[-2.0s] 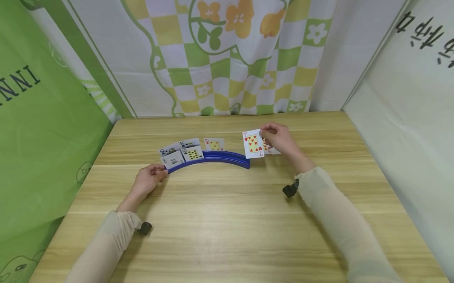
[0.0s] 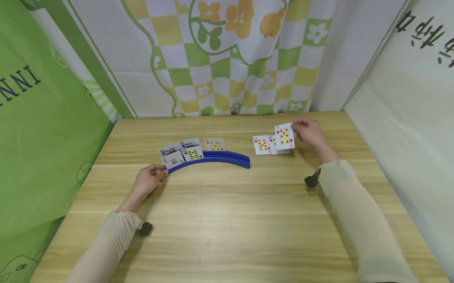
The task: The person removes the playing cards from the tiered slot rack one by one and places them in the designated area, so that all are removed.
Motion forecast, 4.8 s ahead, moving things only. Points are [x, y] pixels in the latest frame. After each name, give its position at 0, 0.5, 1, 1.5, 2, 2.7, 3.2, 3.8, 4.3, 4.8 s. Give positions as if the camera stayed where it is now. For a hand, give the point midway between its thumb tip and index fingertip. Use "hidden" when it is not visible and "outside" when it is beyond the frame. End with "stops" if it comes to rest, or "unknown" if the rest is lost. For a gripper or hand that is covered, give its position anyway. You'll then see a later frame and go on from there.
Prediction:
seven of hearts playing card: [284, 136] [289, 137] [292, 140] stops
right hand: [294, 125] [299, 125] [301, 128] [303, 134] [305, 135] [300, 133] [294, 131] [283, 131] [275, 131] [267, 132]

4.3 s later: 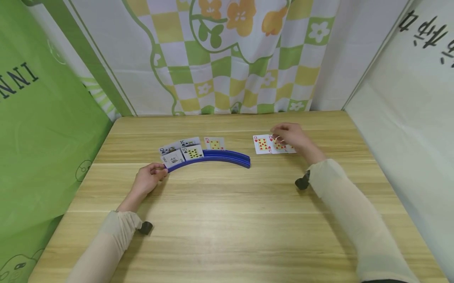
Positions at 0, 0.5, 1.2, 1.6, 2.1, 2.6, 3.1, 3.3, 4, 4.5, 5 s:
five of diamonds playing card: [215, 145] [215, 145] [215, 145] [215, 145] [215, 145] [215, 145] [215, 145] [215, 145] [216, 144] [218, 140] [224, 139]
right hand: [275, 131] [268, 132] [257, 137] [250, 139] [243, 139] [237, 140] [230, 140] [228, 139] [226, 139] [229, 134] [234, 131]

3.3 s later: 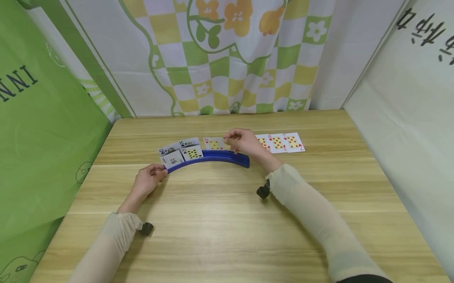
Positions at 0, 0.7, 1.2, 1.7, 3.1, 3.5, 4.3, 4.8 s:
five of diamonds playing card: [214, 145] [215, 144] [217, 140] [223, 139] [249, 133] [256, 132] [272, 131] [280, 131]
right hand: [227, 139] [225, 139] [228, 135] [233, 131] [258, 122] [266, 121] [281, 121] [289, 121]

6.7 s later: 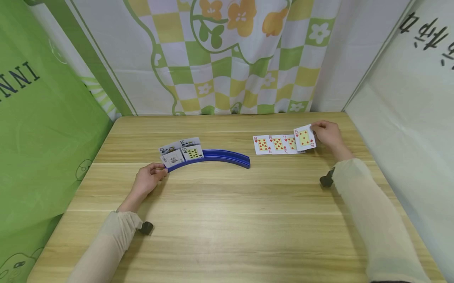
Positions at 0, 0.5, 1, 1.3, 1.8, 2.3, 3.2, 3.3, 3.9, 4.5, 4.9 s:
right hand: [314, 126] [315, 130] [317, 135] [318, 135] [318, 135] [311, 131] [297, 130] [296, 130] [286, 130] [275, 131] [269, 131]

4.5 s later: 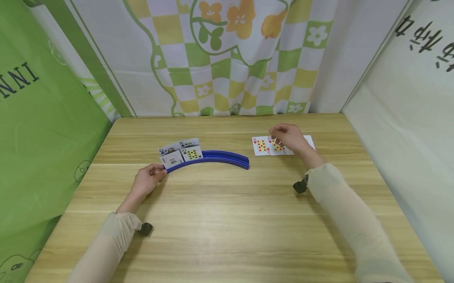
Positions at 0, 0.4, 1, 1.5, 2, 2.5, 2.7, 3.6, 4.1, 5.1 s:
right hand: [273, 132] [268, 132] [259, 135] [251, 137] [243, 141] [233, 143] [231, 144] [220, 146] [215, 149] [206, 148]

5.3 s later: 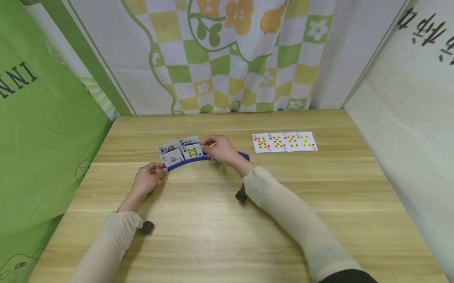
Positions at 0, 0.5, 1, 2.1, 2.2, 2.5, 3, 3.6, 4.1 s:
ten of spades playing card: [193, 153] [194, 153] [194, 151] [207, 153] [208, 153] [213, 152] [221, 150] [232, 148] [240, 148]
right hand: [204, 146] [203, 148] [205, 144] [215, 141] [216, 141] [220, 139] [230, 137] [241, 136] [249, 136]

